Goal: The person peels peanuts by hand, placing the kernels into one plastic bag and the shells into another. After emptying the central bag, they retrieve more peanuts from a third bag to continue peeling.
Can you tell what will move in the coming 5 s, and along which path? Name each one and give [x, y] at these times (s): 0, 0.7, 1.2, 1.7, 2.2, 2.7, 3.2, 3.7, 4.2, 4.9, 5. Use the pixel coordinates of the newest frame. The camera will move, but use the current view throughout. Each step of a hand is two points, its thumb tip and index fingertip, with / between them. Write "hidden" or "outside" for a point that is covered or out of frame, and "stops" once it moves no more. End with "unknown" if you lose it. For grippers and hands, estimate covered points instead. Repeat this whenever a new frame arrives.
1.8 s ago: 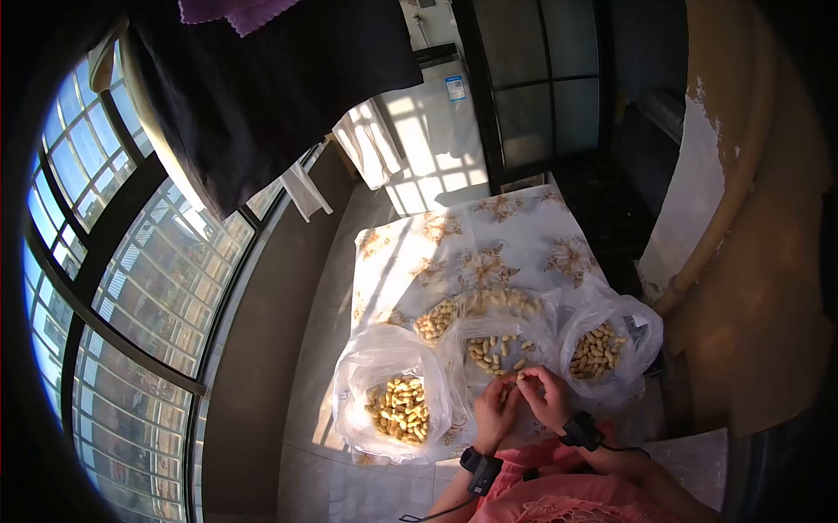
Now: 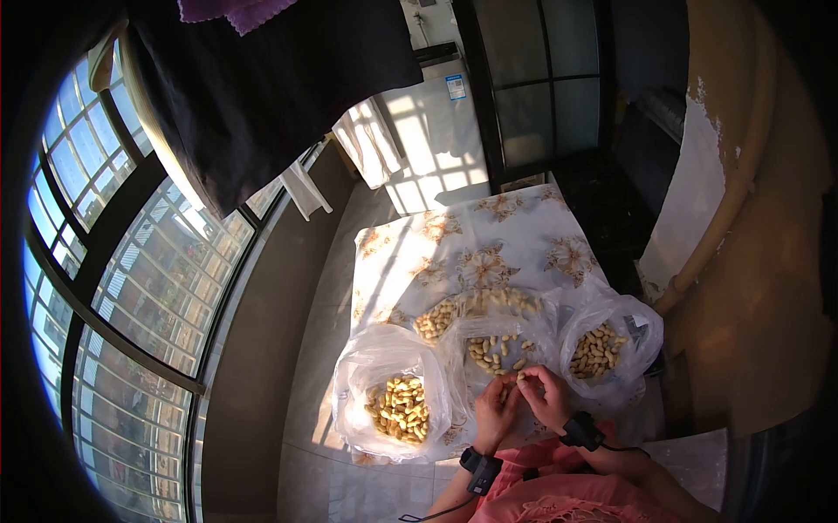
peanut in shell: [520, 377] [520, 377] [520, 377] [520, 377] [520, 376] [520, 377] [519, 377] [520, 377] [521, 383] [562, 368] [576, 363]

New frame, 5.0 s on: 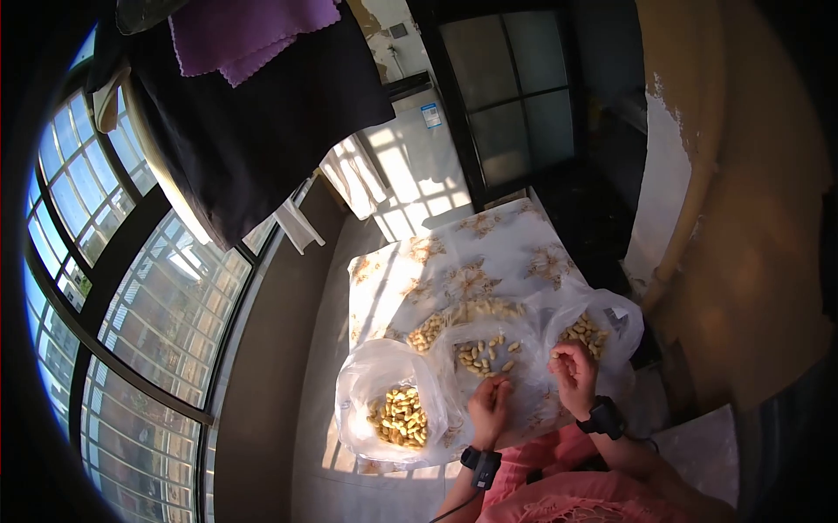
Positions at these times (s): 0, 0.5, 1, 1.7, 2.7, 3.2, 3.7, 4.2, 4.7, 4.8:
peanut in shell: [555, 354] [588, 331] [594, 328] [606, 320] [607, 320] hidden hidden hidden hidden hidden
left hand: [505, 383]/[505, 381] [504, 384]/[505, 382] [505, 382]/[505, 382] [505, 383]/[505, 382] [504, 382]/[504, 383] [504, 382]/[505, 383] [499, 381]/[500, 379] [469, 384]/[483, 380] stops
right hand: [552, 360]/[554, 354] [586, 336]/[586, 327] [590, 332]/[595, 324] [609, 321]/[608, 310] [611, 320]/[608, 313] [608, 323]/[608, 316] [575, 342]/[578, 333] [494, 402]/[485, 387] [493, 414]/[484, 397] [492, 413]/[484, 397]

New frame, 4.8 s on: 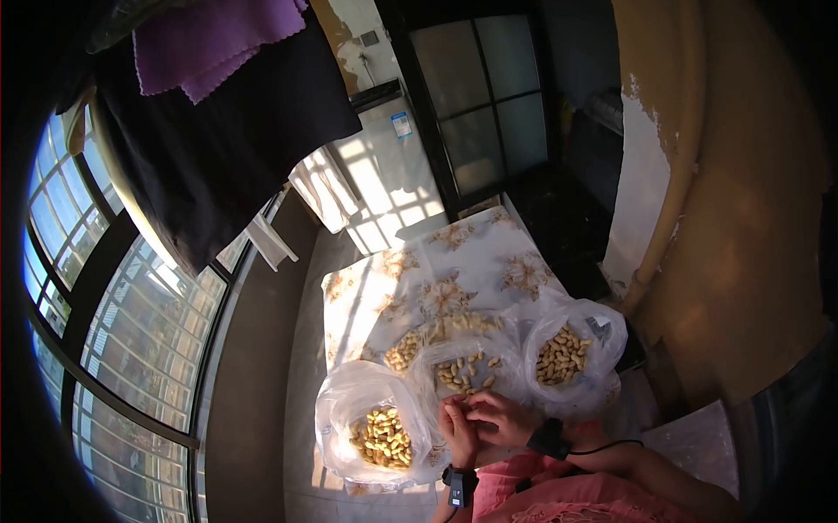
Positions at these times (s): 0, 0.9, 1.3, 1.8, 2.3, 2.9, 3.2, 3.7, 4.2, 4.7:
handful of peanuts: hidden hidden hidden [472, 425] [468, 419] [469, 407] stops
left hand: [447, 404]/[463, 398] [466, 399]/[474, 397] [451, 401]/[463, 400] [448, 407]/[468, 406] [442, 404]/[463, 401] [448, 392]/[464, 388] [448, 395]/[463, 386] [437, 397]/[464, 385] [439, 398]/[465, 385] [449, 398]/[466, 386]
right hand: [476, 431]/[466, 416] [480, 410]/[480, 401] [481, 407]/[486, 399] [479, 415]/[481, 407] [484, 407]/[488, 399] [483, 405]/[490, 396] [484, 404]/[490, 396] [485, 403]/[488, 393] [485, 401]/[486, 392] [485, 400]/[482, 386]

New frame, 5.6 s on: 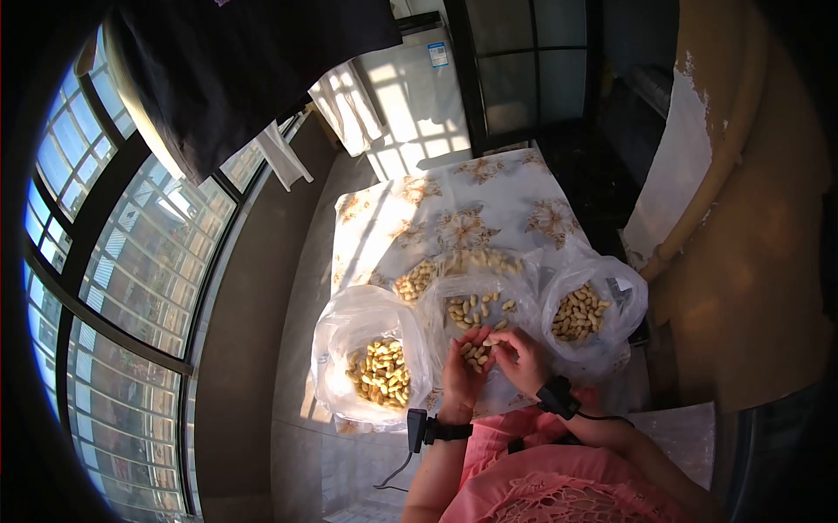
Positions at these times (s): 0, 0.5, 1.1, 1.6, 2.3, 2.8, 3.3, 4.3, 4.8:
left hand: [450, 338]/[476, 328] [457, 343]/[476, 328] [460, 348]/[477, 328] [464, 343]/[477, 325] [474, 340]/[478, 326] [461, 338]/[478, 326] [458, 339]/[477, 327] [463, 339]/[475, 329] [468, 340]/[479, 338]

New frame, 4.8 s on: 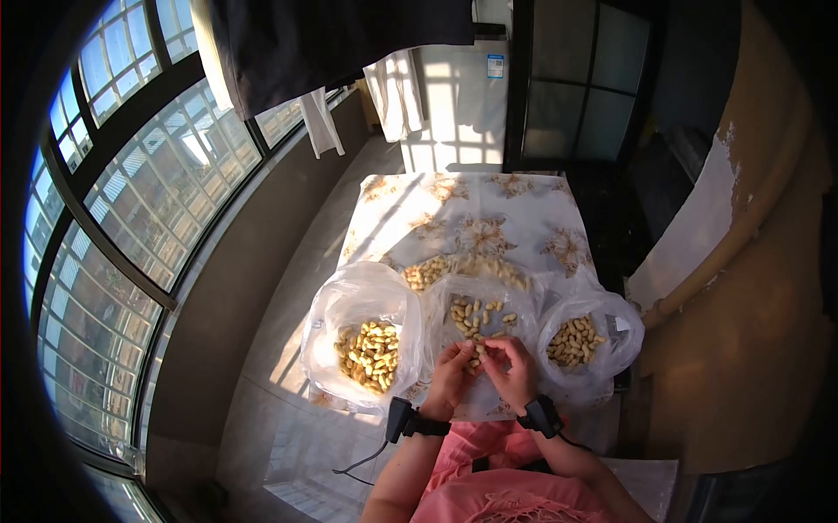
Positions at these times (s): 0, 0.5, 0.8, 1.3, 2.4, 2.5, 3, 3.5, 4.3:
peanut in shell: [479, 349] [479, 348] [479, 347] [481, 348] [539, 338] [560, 333] [582, 335] [584, 335] hidden
left hand: [464, 342]/[474, 343] [464, 341]/[477, 340] [466, 344]/[477, 340] [468, 357]/[475, 340] [473, 360]/[478, 340] [473, 359]/[478, 340] [464, 343]/[479, 338] stops
right hand: [484, 357]/[489, 346] [486, 354]/[488, 346] [485, 355]/[489, 346] [487, 354]/[491, 345] [537, 348]/[545, 338] [557, 344]/[564, 334] [577, 342]/[586, 332] [578, 340]/[587, 331] [557, 349]/[564, 340]

